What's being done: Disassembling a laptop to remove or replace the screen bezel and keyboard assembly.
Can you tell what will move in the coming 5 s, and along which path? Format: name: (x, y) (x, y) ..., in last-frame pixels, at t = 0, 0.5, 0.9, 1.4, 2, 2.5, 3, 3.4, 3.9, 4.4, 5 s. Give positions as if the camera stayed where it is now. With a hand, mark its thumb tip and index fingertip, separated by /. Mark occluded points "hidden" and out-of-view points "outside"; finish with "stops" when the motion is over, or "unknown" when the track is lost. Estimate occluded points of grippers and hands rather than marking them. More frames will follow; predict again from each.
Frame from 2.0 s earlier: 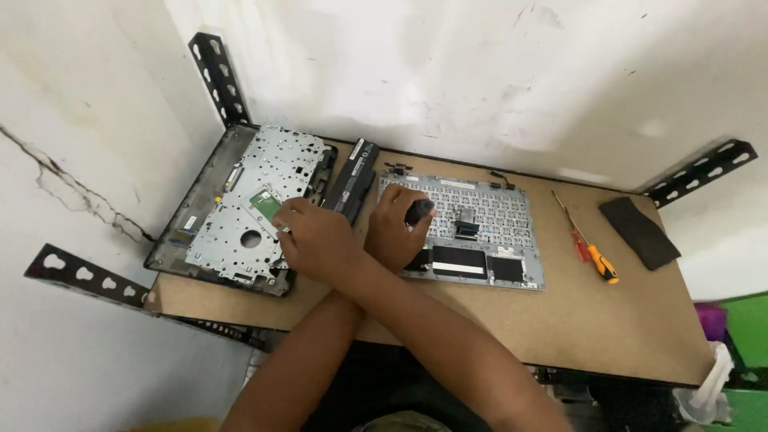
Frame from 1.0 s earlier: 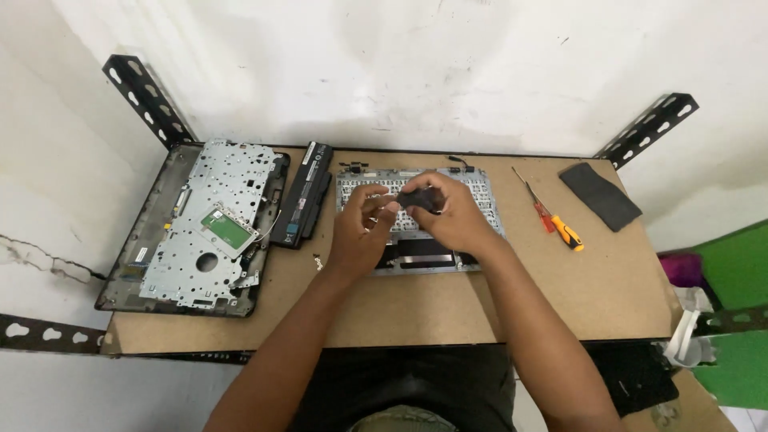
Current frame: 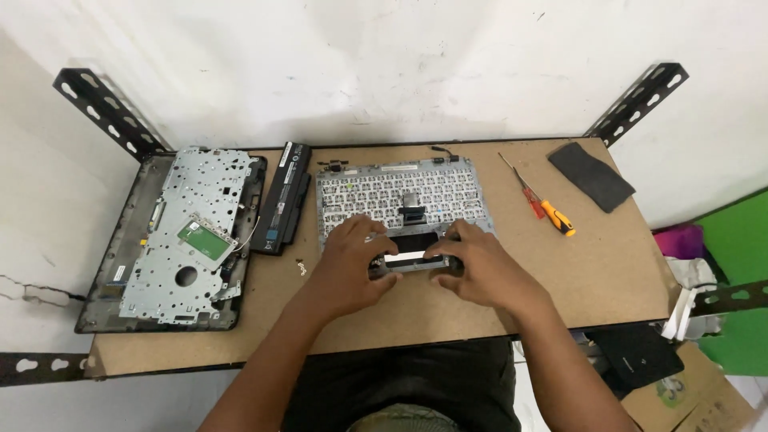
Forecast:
silver laptop keyboard assembly: (404, 211) (406, 214) (409, 225) (419, 249) (406, 219) (402, 179) (415, 174) (424, 167) stops
laptop screen with black bezel: hidden hidden (413, 258) (424, 281) (416, 263) stops
small black sponge piece: hidden hidden hidden hidden (494, 204) (499, 146) (604, 156) (518, 187) (508, 189) (507, 186) (512, 184)
left hand: (395, 274)/(393, 256) (389, 276)/(391, 265) (393, 287)/(393, 284) (402, 318)/(401, 313) (363, 245)/(371, 212) (345, 188)/(338, 174) (342, 179)/(336, 182) (339, 178)/(334, 176) (338, 185)/(331, 175) (331, 175)/(329, 172) (325, 174)/(328, 173)
right hand: (440, 283)/(429, 260) (433, 272)/(430, 262) (434, 286)/(433, 279) (450, 313)/(447, 305) (460, 233)/(456, 230) (460, 166)/(456, 160) (594, 125)/(599, 128) (506, 188)/(498, 178) (494, 182)/(500, 192) (497, 179)/(500, 188) (499, 172)/(502, 192)

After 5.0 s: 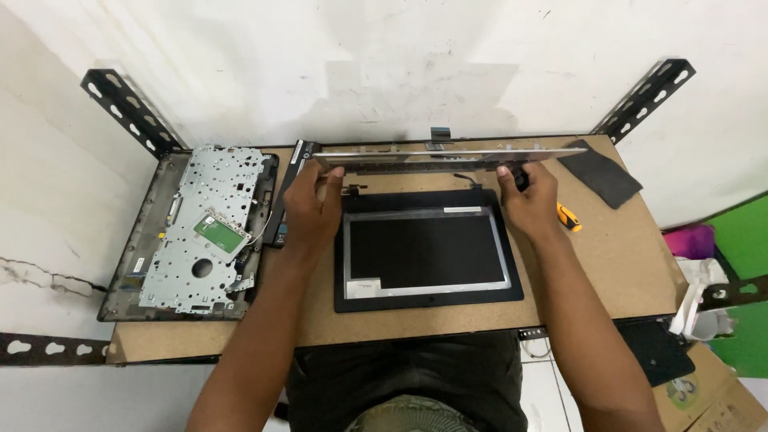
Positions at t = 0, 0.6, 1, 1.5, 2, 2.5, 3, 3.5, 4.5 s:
silver laptop keyboard assembly: (438, 160) (438, 179) (441, 190) (432, 249) (432, 251) (424, 253) (426, 248) stops
small black sponge piece: (520, 179) (524, 198) (527, 212) (531, 230) (526, 237) (524, 234) (522, 230) (521, 227) (491, 161)
left hand: (338, 167)/(340, 166) (343, 187)/(341, 152) (340, 203)/(330, 152) (336, 247)/(323, 207) (337, 246)/(335, 214) (341, 250)/(336, 220) (345, 242)/(338, 215) (347, 233)/(339, 213) (399, 220)/(406, 202)
right hand: (506, 167)/(510, 186) (503, 177)/(506, 158) (507, 180)/(517, 146) (502, 239)/(507, 198) (514, 233)/(500, 207) (522, 238)/(496, 214) (507, 222)/(498, 206) (502, 223)/(494, 206) (481, 169)/(473, 137)

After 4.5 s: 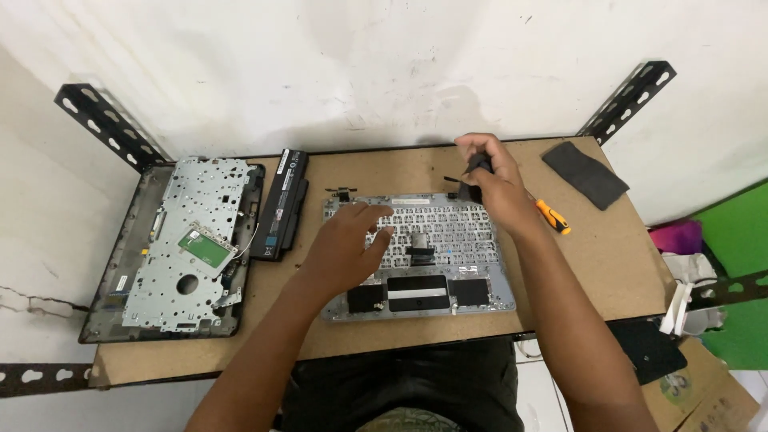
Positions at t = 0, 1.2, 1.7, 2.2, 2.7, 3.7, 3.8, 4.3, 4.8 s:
small black sponge piece: (478, 167) (488, 167) (492, 166) (491, 166) (497, 166) (508, 153) (506, 156) (497, 155) (488, 159)
left hand: (388, 229)/(394, 210) (376, 226)/(372, 208) (385, 235)/(374, 213) (389, 241)/(377, 216) (388, 222)/(379, 207) (331, 196)/(349, 188) (329, 198)/(347, 189) (325, 194)/(344, 188) (334, 202)/(351, 195)
right hand: (468, 174)/(459, 142) (479, 168)/(480, 156) (491, 171)/(485, 147) (486, 169)/(481, 158) (494, 165)/(486, 151) (496, 153)/(503, 135) (494, 157)/(507, 142) (492, 160)/(502, 136) (484, 160)/(485, 143)

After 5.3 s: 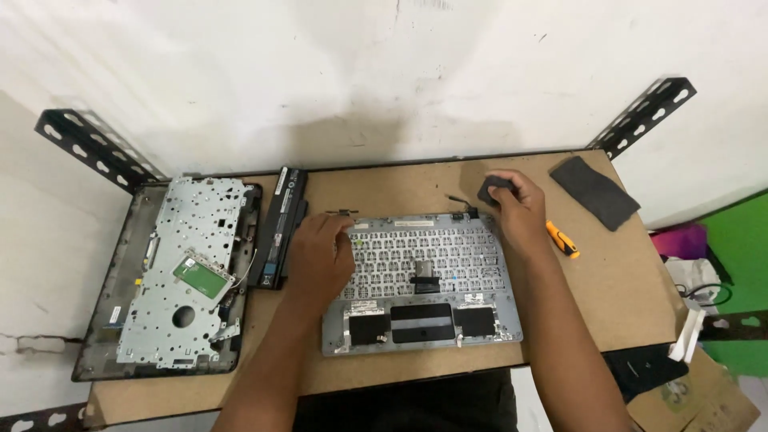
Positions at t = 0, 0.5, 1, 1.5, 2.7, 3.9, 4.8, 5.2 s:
small black sponge piece: (494, 190) (488, 207) (481, 206) (491, 190) (456, 208) (414, 220) (418, 211) (425, 204)
left hand: (338, 231)/(355, 226) (348, 235)/(366, 234) (348, 235)/(364, 234) (350, 234)/(364, 229) (355, 236)/(363, 234) stops
right hand: (490, 189)/(485, 172) (488, 222)/(483, 192) (480, 219)/(475, 199) (487, 208)/(490, 178) (450, 215)/(447, 198) (420, 226)/(414, 218) (426, 215)/(417, 214) (432, 210)/(422, 207)

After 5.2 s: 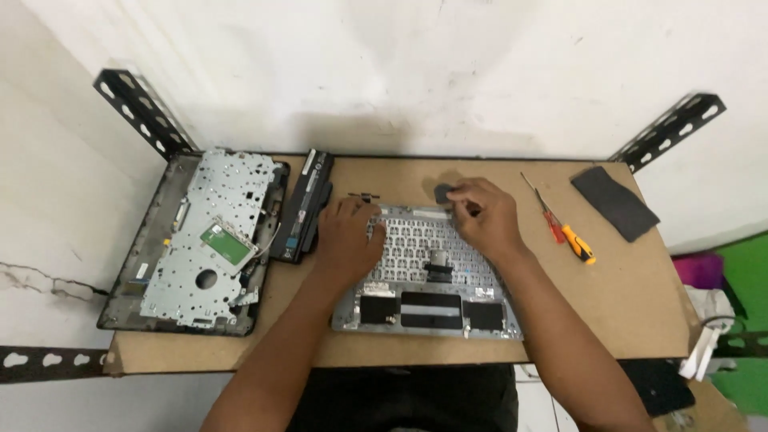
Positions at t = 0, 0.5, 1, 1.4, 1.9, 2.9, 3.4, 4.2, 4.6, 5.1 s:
silver laptop keyboard assembly: (430, 266) (430, 266) (430, 266) (430, 266) (430, 266) (430, 266) (434, 260) (438, 227) (430, 225) (430, 225)
small black sponge piece: (448, 194) (484, 188) (531, 245) (509, 269) (505, 258) (523, 298) (529, 300) (537, 232) (532, 224) (527, 228)
left hand: (378, 221)/(379, 214) (375, 221)/(378, 212) (380, 288)/(383, 270) (385, 340)/(373, 297) (386, 324)/(377, 295) (414, 323)/(408, 299) (415, 320)/(404, 295) (415, 281)/(406, 257) (416, 258)/(408, 241) (384, 209)/(383, 203)
right hand: (454, 201)/(445, 197) (483, 194)/(491, 180) (528, 251)/(534, 229) (514, 273)/(522, 259) (509, 264)/(515, 250) (518, 307)/(511, 289) (530, 310)/(518, 295) (531, 240)/(528, 228) (528, 229)/(524, 216) (527, 233)/(524, 218)

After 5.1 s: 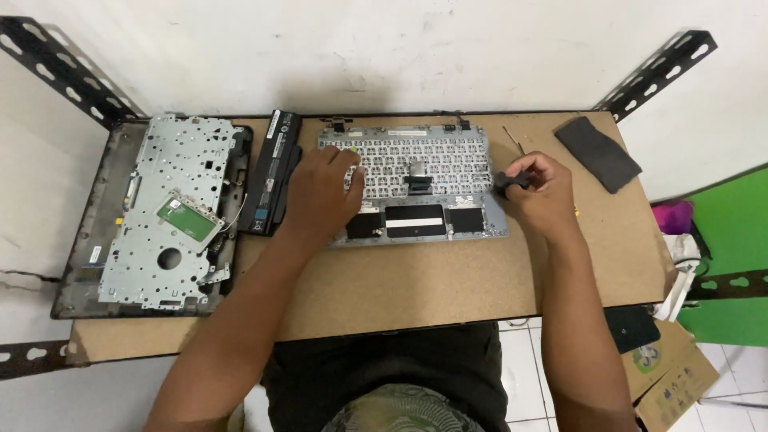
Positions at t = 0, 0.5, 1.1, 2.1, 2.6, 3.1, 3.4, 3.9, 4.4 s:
small black sponge piece: (510, 182) (509, 179) (501, 177) (499, 171) (418, 172) (377, 183) (376, 185) (374, 187) (372, 191)
left hand: (359, 170)/(358, 163) (349, 166)/(357, 155) (351, 169)/(359, 161) (346, 168)/(357, 162) (364, 170)/(368, 147) (373, 185)/(373, 160) (379, 189)/(370, 173) (375, 197)/(368, 174) (383, 206)/(380, 185)
right hand: (510, 187)/(507, 172) (508, 182)/(512, 165) (500, 180)/(507, 160) (503, 169)/(513, 154) (426, 169)/(427, 144) (388, 185)/(390, 168) (376, 203)/(381, 178) (377, 198)/(383, 173) (383, 189)/(383, 184)

